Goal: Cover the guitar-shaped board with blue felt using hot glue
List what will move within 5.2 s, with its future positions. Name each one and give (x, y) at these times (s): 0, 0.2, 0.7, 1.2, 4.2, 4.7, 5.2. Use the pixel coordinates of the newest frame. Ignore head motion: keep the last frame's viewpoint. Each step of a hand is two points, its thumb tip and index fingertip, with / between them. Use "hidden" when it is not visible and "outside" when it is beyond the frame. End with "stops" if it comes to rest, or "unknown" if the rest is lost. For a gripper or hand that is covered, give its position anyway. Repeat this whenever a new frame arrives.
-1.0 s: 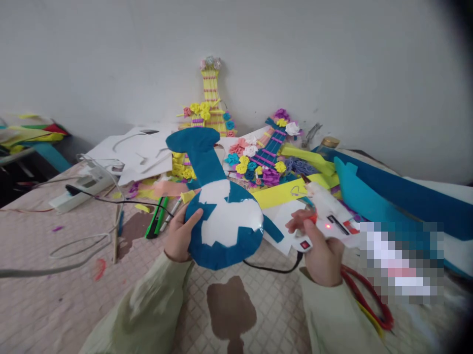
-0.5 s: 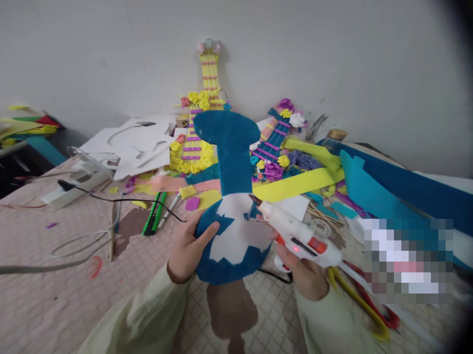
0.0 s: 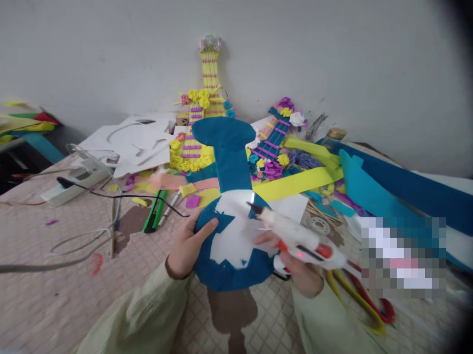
guitar-shaped board with blue felt: (235, 211) (236, 215) (242, 213) (226, 203) (243, 196) stops
white hot glue gun: (325, 226) (335, 223) (362, 219) (346, 217) hidden hidden hidden
left hand: (218, 219)/(217, 209) (217, 218)/(215, 208) (211, 231)/(214, 212) (208, 214)/(205, 201) (220, 243)/(221, 226) (221, 240)/(219, 228) (218, 239)/(217, 224)

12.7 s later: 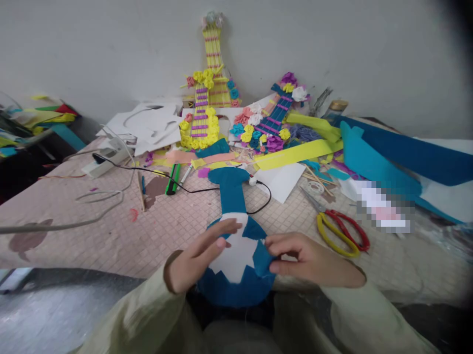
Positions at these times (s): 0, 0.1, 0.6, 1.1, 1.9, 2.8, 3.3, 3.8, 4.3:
small blue felt strip: (262, 259) (253, 265) (237, 227) (232, 216) (232, 215) (232, 216) (236, 216) stops
thin wooden stick: hidden hidden hidden hidden hidden hidden hidden (317, 179) (304, 217)
left hand: (225, 239)/(235, 224) (240, 247)/(250, 231) (225, 222)/(221, 232) (223, 212)/(216, 219) (223, 213)/(216, 219) (222, 213)/(217, 217) (208, 214)/(206, 213) (200, 240)/(200, 238) (231, 242)/(234, 225)
right hand: (271, 267)/(271, 274) (266, 274)/(265, 281) (253, 226)/(251, 229) (249, 213)/(248, 215) (248, 214)/(249, 217) (250, 214)/(250, 216) (341, 211)/(340, 212) (327, 190)/(328, 191) (305, 227)/(296, 218)

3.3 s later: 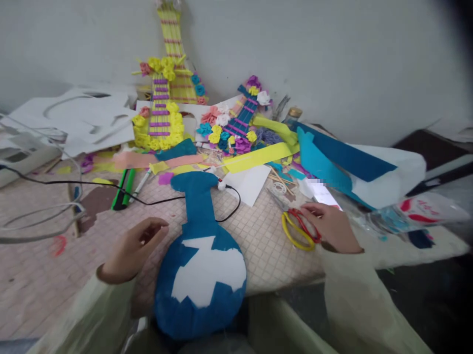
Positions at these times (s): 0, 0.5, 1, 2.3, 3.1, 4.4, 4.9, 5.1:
thin wooden stick: hidden (280, 181) (270, 222) (219, 234) (222, 232) (220, 236) (210, 229) (202, 232)
left hand: (169, 232)/(167, 229) (158, 266)/(160, 262) (197, 262)/(200, 240) (200, 250)/(204, 234) (210, 252)/(210, 229) (204, 251)/(208, 227) (168, 248)/(174, 221) (177, 261)/(185, 234)
right hand: (300, 211)/(299, 211) (289, 191)/(289, 192) (271, 233)/(263, 223) (241, 252)/(227, 238) (240, 247)/(227, 235) (235, 248)/(225, 245) (235, 237)/(221, 231) (227, 231)/(214, 229)

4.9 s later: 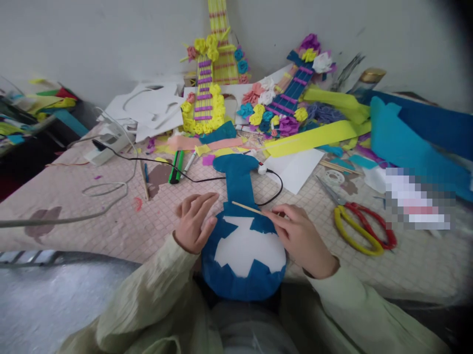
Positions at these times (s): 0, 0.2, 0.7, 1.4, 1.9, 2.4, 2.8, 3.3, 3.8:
guitar-shaped board with blue felt: (242, 228) (242, 228) (242, 228) (242, 228) (242, 228) (242, 229) (242, 213) (261, 174) (254, 180)
small blue felt strip: (241, 209) (241, 209) (241, 209) (241, 209) (241, 209) (240, 211) (239, 200) (257, 163) (253, 173)
thin wooden stick: (250, 208) (243, 210) (235, 207) (235, 202) (237, 208) (261, 191) (325, 201) hidden hidden
left hand: (213, 218)/(218, 196) (220, 231)/(228, 210) (226, 231)/(229, 213) (228, 224)/(227, 208) (219, 223)/(224, 210) (222, 220)/(219, 215) (220, 208)/(215, 208) (244, 169)/(236, 168) (240, 167)/(233, 164)
right hand: (276, 221)/(261, 212) (269, 213)/(254, 209) (251, 197)/(242, 202) (243, 207)/(237, 197) (251, 211)/(246, 209) (289, 199)/(280, 197) (321, 207)/(311, 199) (295, 160)/(286, 154) (288, 167)/(281, 167)

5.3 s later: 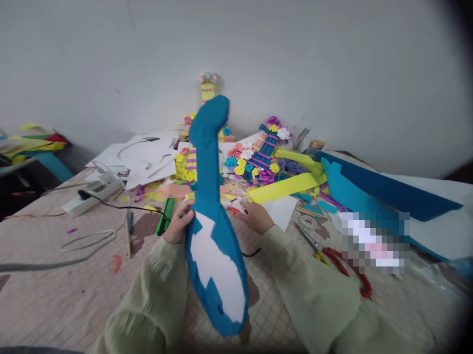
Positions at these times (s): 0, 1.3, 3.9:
guitar-shaped board with blue felt: (211, 226) (244, 216) hidden
white hot glue gun: (236, 205) (287, 197) hidden
small blue felt strip: (208, 207) (245, 208) hidden
left hand: (197, 212)/(199, 205) (230, 210)/(225, 205) unknown
right hand: (238, 211)/(242, 211) (271, 208)/(269, 205) unknown

